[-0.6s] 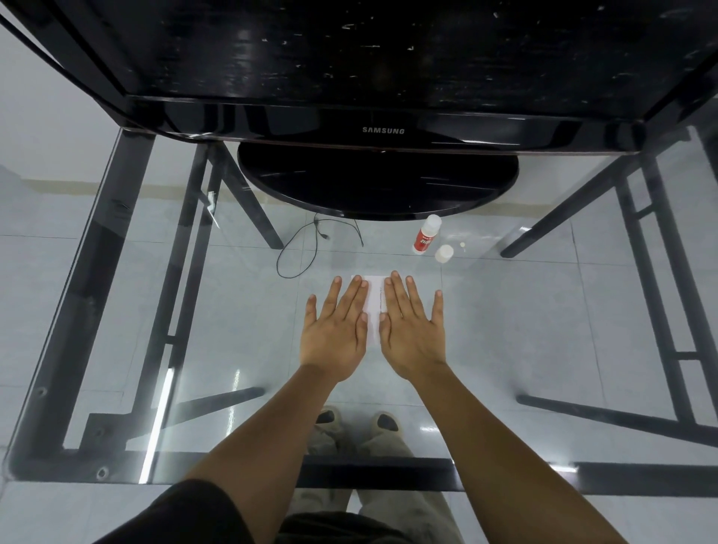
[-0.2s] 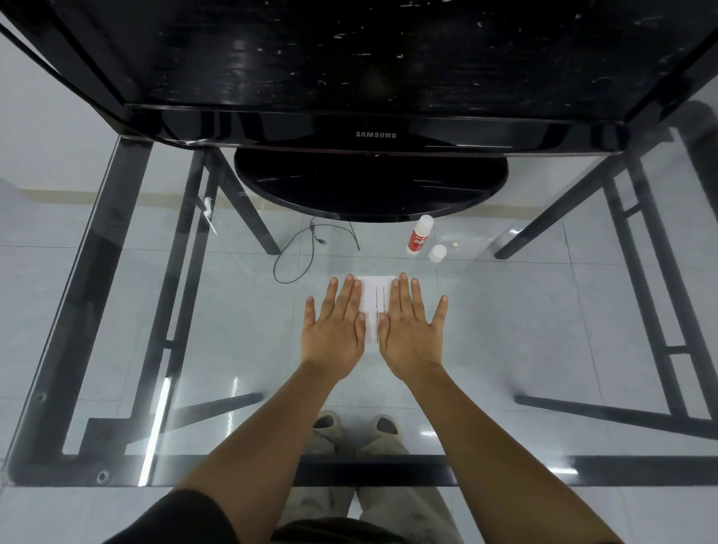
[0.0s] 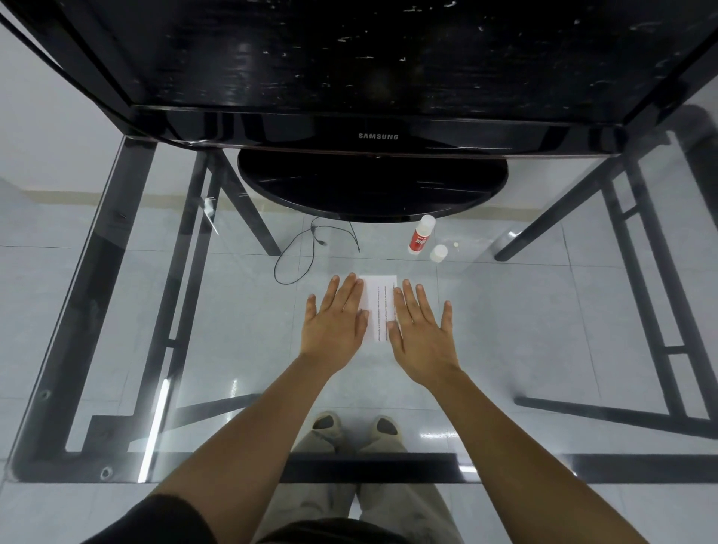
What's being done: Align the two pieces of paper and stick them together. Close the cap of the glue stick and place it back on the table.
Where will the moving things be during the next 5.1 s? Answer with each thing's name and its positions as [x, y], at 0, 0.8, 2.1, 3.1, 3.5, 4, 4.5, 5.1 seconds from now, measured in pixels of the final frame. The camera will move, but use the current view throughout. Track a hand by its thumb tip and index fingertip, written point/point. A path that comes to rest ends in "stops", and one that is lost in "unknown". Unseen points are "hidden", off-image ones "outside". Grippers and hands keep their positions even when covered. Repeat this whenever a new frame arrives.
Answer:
red and white glue stick: [421, 236] [421, 236] [362, 213] [390, 217] [391, 216] [397, 207] [395, 206] [387, 209]
left hand: [364, 308]/[356, 276] [395, 260]/[383, 230] [370, 237]/[353, 219] [361, 243]/[361, 243] [348, 220]/[366, 226] [361, 220]/[373, 236] [358, 218]/[377, 237] [345, 209]/[373, 256]
right hand: [388, 320]/[398, 282] [434, 313]/[458, 283] [396, 212]/[398, 195] [396, 202]/[385, 203] [400, 205]/[387, 202] [406, 194]/[393, 190] [407, 192]/[395, 186] [398, 194]/[387, 187]

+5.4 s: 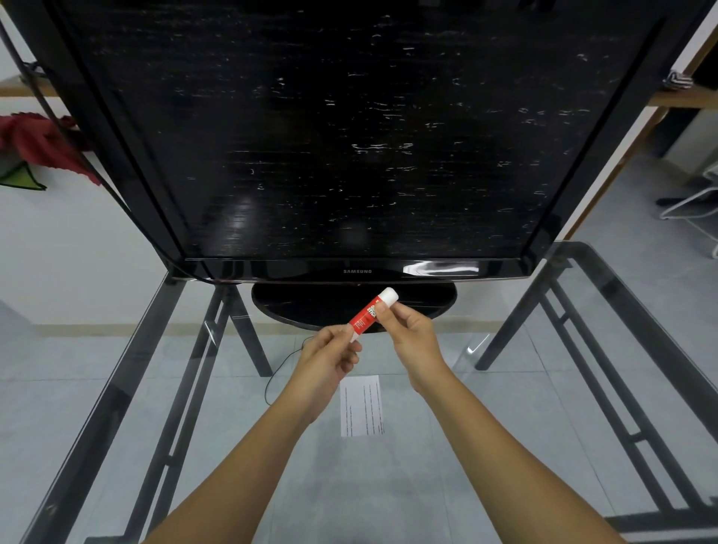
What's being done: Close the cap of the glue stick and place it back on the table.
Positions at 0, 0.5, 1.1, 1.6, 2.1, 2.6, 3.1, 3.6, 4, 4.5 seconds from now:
red and white glue stick: [370, 314] [370, 315] [369, 320] [356, 316] [353, 316] [368, 322] [366, 327] [382, 330] [392, 348] [394, 351]
white glue stick cap: hidden hidden hidden hidden hidden [399, 304] [391, 312] [404, 315] [399, 339] [397, 345]
left hand: [348, 322]/[360, 330] [350, 320]/[361, 328] [368, 337]/[356, 322] [354, 334]/[341, 320] [353, 332]/[339, 317] [366, 341]/[355, 323] [364, 344]/[354, 323] [378, 348]/[368, 327] [343, 360]/[332, 338] [334, 368]/[323, 345]
right hand: [376, 305]/[369, 302] [377, 306]/[371, 302] [376, 309]/[373, 307] [410, 355]/[416, 328] [408, 345]/[403, 329] [401, 308]/[399, 293] [392, 317]/[391, 300] [386, 321]/[385, 320] [389, 348]/[389, 350] [386, 355]/[389, 347]

